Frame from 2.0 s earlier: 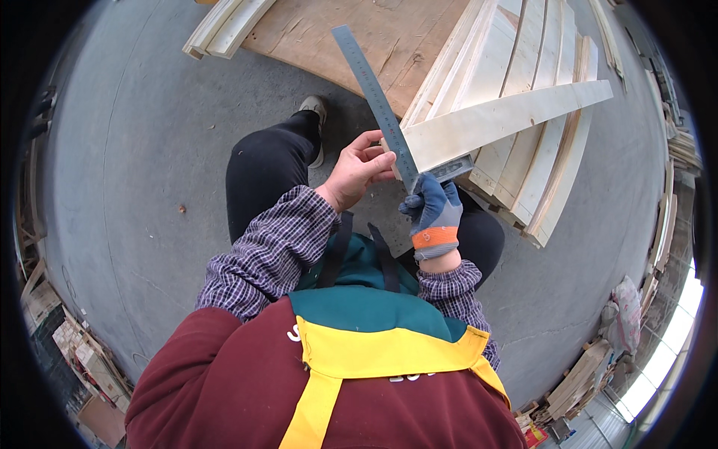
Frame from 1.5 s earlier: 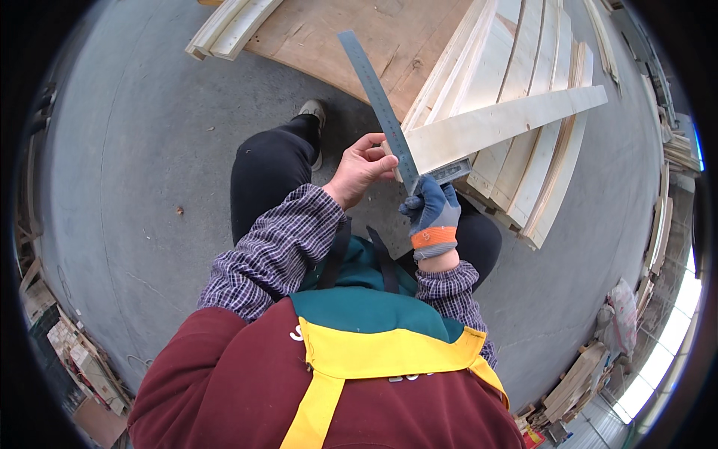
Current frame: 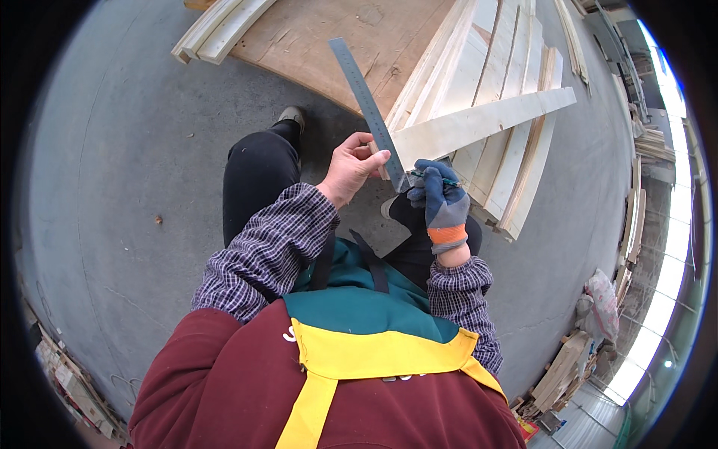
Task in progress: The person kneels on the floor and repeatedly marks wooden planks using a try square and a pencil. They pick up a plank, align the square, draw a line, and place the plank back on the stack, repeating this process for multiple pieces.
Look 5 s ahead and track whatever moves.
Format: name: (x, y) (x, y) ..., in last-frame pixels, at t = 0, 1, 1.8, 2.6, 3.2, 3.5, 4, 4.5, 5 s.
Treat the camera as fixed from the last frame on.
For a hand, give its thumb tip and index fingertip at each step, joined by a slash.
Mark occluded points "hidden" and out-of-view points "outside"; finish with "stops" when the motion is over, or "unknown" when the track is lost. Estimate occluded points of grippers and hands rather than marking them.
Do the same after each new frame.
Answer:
metal try square: (374, 118) (370, 114) (407, 126) (519, 167) stops
green pencil: (435, 178) (408, 141) hidden hidden hidden hidden hidden (424, 164) (408, 155)
pale wooden plank: (480, 121) (479, 121) (485, 107) (458, 129) (453, 136) (421, 76) (375, 75) (420, 28) (420, 28)
left hand: (387, 151)/(383, 142) (386, 153)/(382, 143) (362, 130)/(372, 135) (299, 178)/(305, 167) (300, 228)/(306, 215) (302, 243)/(304, 222) (309, 184)/(308, 178) (283, 47)/(268, 48) (201, 54)/(206, 58)
right hand: (430, 171)/(421, 165) (404, 132)/(399, 130) (456, 167)/(473, 165) (493, 179)/(504, 183) (454, 154)/(461, 153) (424, 100)/(435, 100) (377, 97)/(396, 90) (404, 155)/(425, 131) (383, 161)/(399, 132)

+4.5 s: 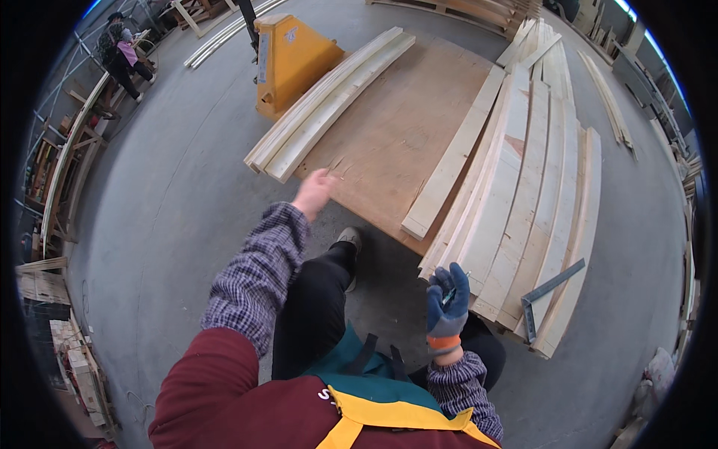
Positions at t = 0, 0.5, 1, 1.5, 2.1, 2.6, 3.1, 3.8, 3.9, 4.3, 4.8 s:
metal try square: (550, 285) (550, 285) (550, 285) (550, 285) (550, 285) (550, 285) (548, 282) (466, 237) (394, 251) (352, 258) (359, 254)
green pencil: (449, 297) (435, 288) (404, 300) hidden hidden hidden (544, 311) hidden hidden hidden hidden
pale wooden plank with knots: (334, 101) (334, 101) (316, 165) (345, 278) (449, 296) (521, 280) (495, 225) (478, 236) (474, 237) (470, 236) (462, 239)
left hand: (336, 178)/(326, 174) (271, 164)/(276, 168) (260, 250)/(250, 246) (303, 416)/(305, 417) (341, 427)/(337, 435) (399, 340)/(387, 320) (357, 262)/(367, 259) (339, 269)/(349, 260) (341, 269)/(354, 259) (360, 274)/(364, 262) (356, 282)/(357, 263)
right hand: (432, 289)/(451, 266) (412, 294)/(429, 267) (381, 299)/(395, 271) (369, 235)/(352, 230) (459, 268)/(459, 249) (517, 259)/(525, 254) (519, 314)/(538, 300) (474, 315)/(469, 299) (433, 317)/(420, 306) (408, 310)/(404, 297) (394, 299)/(391, 296)

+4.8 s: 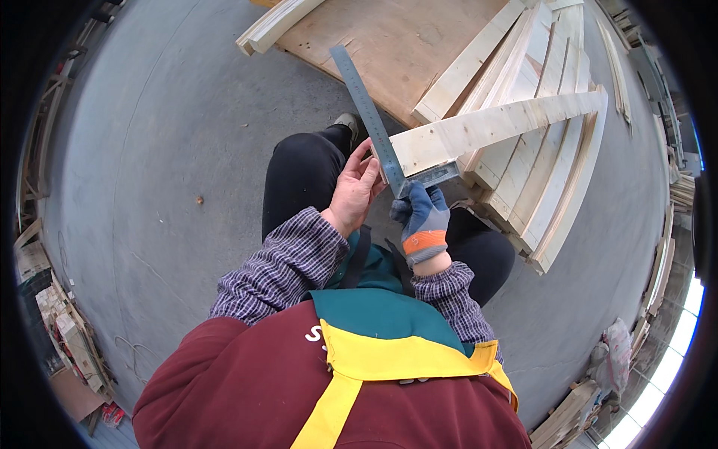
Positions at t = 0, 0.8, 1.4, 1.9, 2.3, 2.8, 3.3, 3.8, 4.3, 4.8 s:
green pencil: hidden hidden hidden hidden hidden hidden hidden (435, 167) (418, 150) (424, 170)
left hand: (375, 158)/(374, 139) (379, 163)/(373, 142) (382, 165)/(374, 143) (384, 169)/(373, 141) (384, 169)/(374, 142) (384, 168)/(375, 142) (391, 163)/(376, 145) stops
right hand: (417, 180)/(411, 177) (412, 179)/(411, 175) (412, 177)/(412, 176) (413, 179)/(412, 173) (414, 178)/(411, 173) (414, 178)/(412, 171) (415, 181)/(415, 175) (429, 166)/(426, 148) (411, 148)/(404, 134) (420, 168)/(411, 157)

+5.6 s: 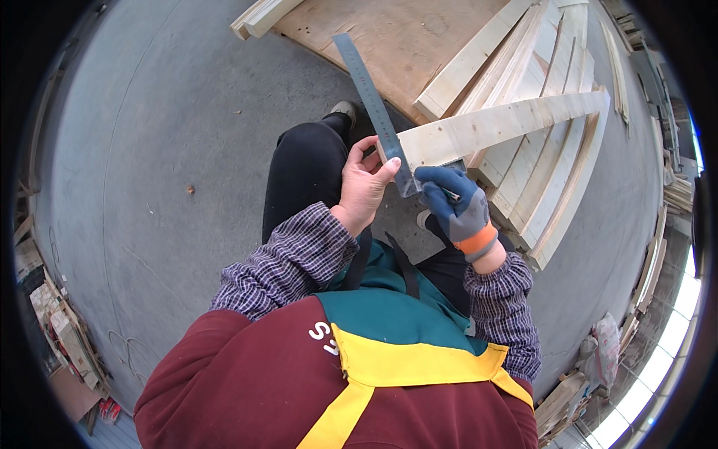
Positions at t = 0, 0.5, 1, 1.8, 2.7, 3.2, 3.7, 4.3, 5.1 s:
metal try square: (380, 119) (380, 120) (379, 119) (380, 119) (381, 121) (375, 120) (553, 201) (548, 203) (562, 203)
green pencil: (442, 190) (441, 180) (437, 158) (428, 155) (440, 174) (459, 163) hidden hidden (664, 206)
pale wooden plank with knots: (500, 121) (499, 122) (501, 122) (501, 122) (506, 124) (520, 124) (520, 119) (404, 82) hidden
left hand: (398, 160)/(382, 141) (397, 161)/(382, 141) (397, 161)/(382, 142) (397, 161)/(382, 141) (395, 159)/(380, 139) (387, 152)/(373, 134) (381, 139)/(386, 135) (84, 163)/(99, 141) unknown
right hand: (430, 189)/(422, 175) (430, 176)/(420, 168) (430, 154)/(420, 143) (417, 152)/(409, 137) (429, 173)/(419, 164) (448, 156)/(466, 151) (546, 234)/(553, 243) (526, 210)/(553, 208) (574, 181)/(665, 195)

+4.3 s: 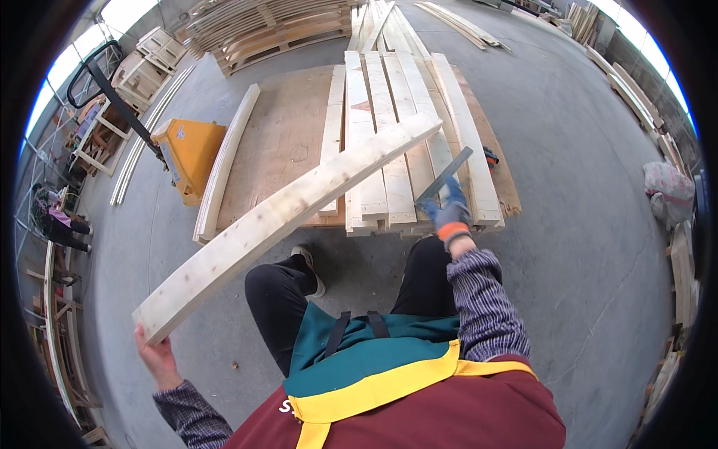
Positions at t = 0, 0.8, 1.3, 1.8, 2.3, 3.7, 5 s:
metal try square: (442, 180) (451, 167) (451, 167) (451, 167) (451, 167) (317, 234) (318, 233)
green pencil: hidden (359, 98) (397, 123) (414, 134) hidden hidden hidden
pale wooden plank with knots: (286, 210) (161, 110) (396, 103) (395, 133) (384, 154) (358, 168) (358, 172)
right hand: (425, 202)/(443, 178) (305, 178)/(325, 108) (369, 127)/(399, 102) (383, 132)/(412, 136) (391, 186)/(410, 160) (356, 253)/(352, 236) (346, 243)/(346, 242)

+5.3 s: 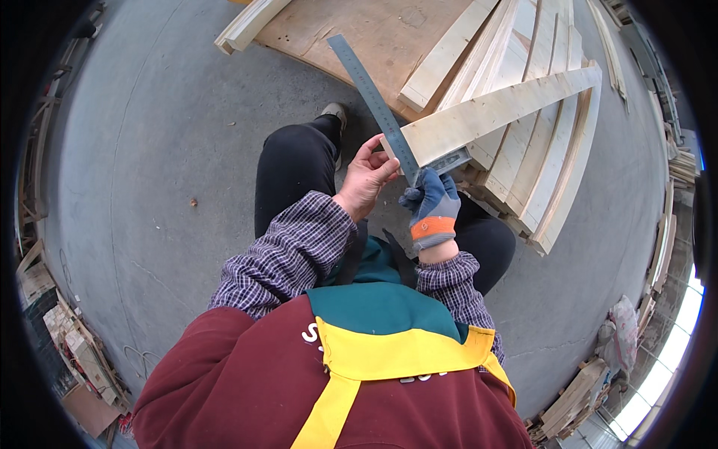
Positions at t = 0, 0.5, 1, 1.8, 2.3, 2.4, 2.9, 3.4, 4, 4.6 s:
metal try square: (384, 116) (383, 114) (383, 115) (382, 116) (383, 115) (383, 115) (383, 114) (384, 114) (379, 114) (444, 96)
green pencil: hidden hidden hidden hidden (453, 178) (451, 176) (443, 163) (444, 151) hidden hidden
pale wooden plank with knots: (497, 108) (496, 108) (497, 107) (496, 108) (494, 109) (494, 108) (493, 107) (494, 107) (509, 105) (525, 102)
left hand: (397, 161)/(386, 135) (396, 161)/(385, 135) (397, 161)/(385, 135) (405, 154)/(390, 137) (407, 155)/(391, 139) (407, 155)/(391, 140) (407, 156)/(391, 139) (407, 155)/(391, 140) (402, 154)/(386, 137) (373, 128)/(383, 131)
right hand: (430, 169)/(426, 164) (430, 167)/(426, 163) (429, 167)/(426, 162) (441, 184)/(443, 176) (445, 172)/(440, 161) (443, 172)/(438, 163) (430, 157)/(427, 152) (428, 146)/(424, 144) (474, 145)/(488, 129) (490, 151)/(502, 151)

